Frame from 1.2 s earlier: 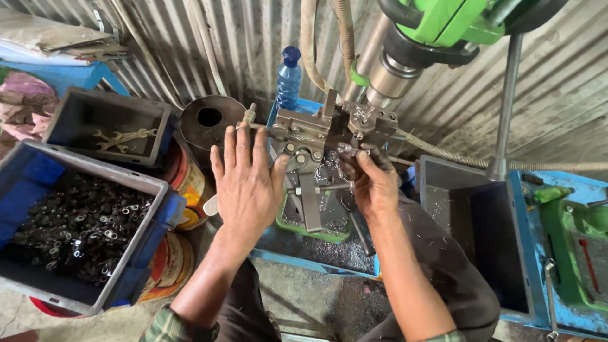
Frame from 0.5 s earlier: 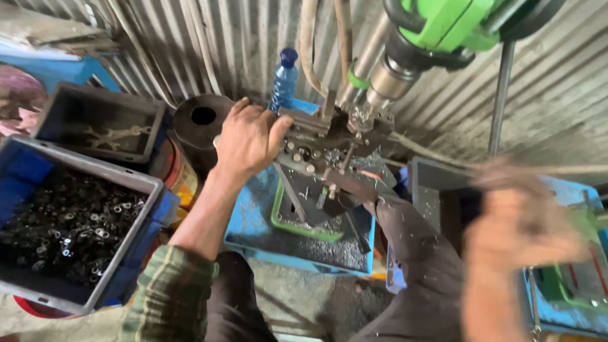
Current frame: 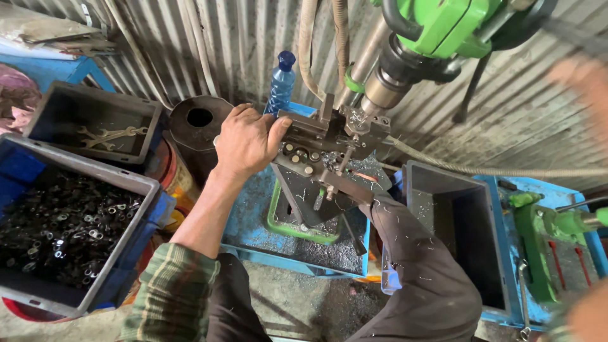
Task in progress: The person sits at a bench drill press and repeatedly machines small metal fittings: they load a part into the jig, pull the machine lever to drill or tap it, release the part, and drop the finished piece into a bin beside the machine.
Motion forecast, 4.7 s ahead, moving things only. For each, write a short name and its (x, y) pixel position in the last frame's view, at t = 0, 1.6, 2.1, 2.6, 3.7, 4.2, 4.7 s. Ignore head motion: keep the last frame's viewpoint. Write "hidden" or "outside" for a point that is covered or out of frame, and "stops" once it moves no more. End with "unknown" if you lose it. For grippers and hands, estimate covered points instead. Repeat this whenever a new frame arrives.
metal toggle clamp lever: (282, 159) hidden hidden (238, 153) (278, 162) stops
drill press feed lever: (556, 33) hidden hidden (421, 77) (476, 72) (477, 69) (479, 108)

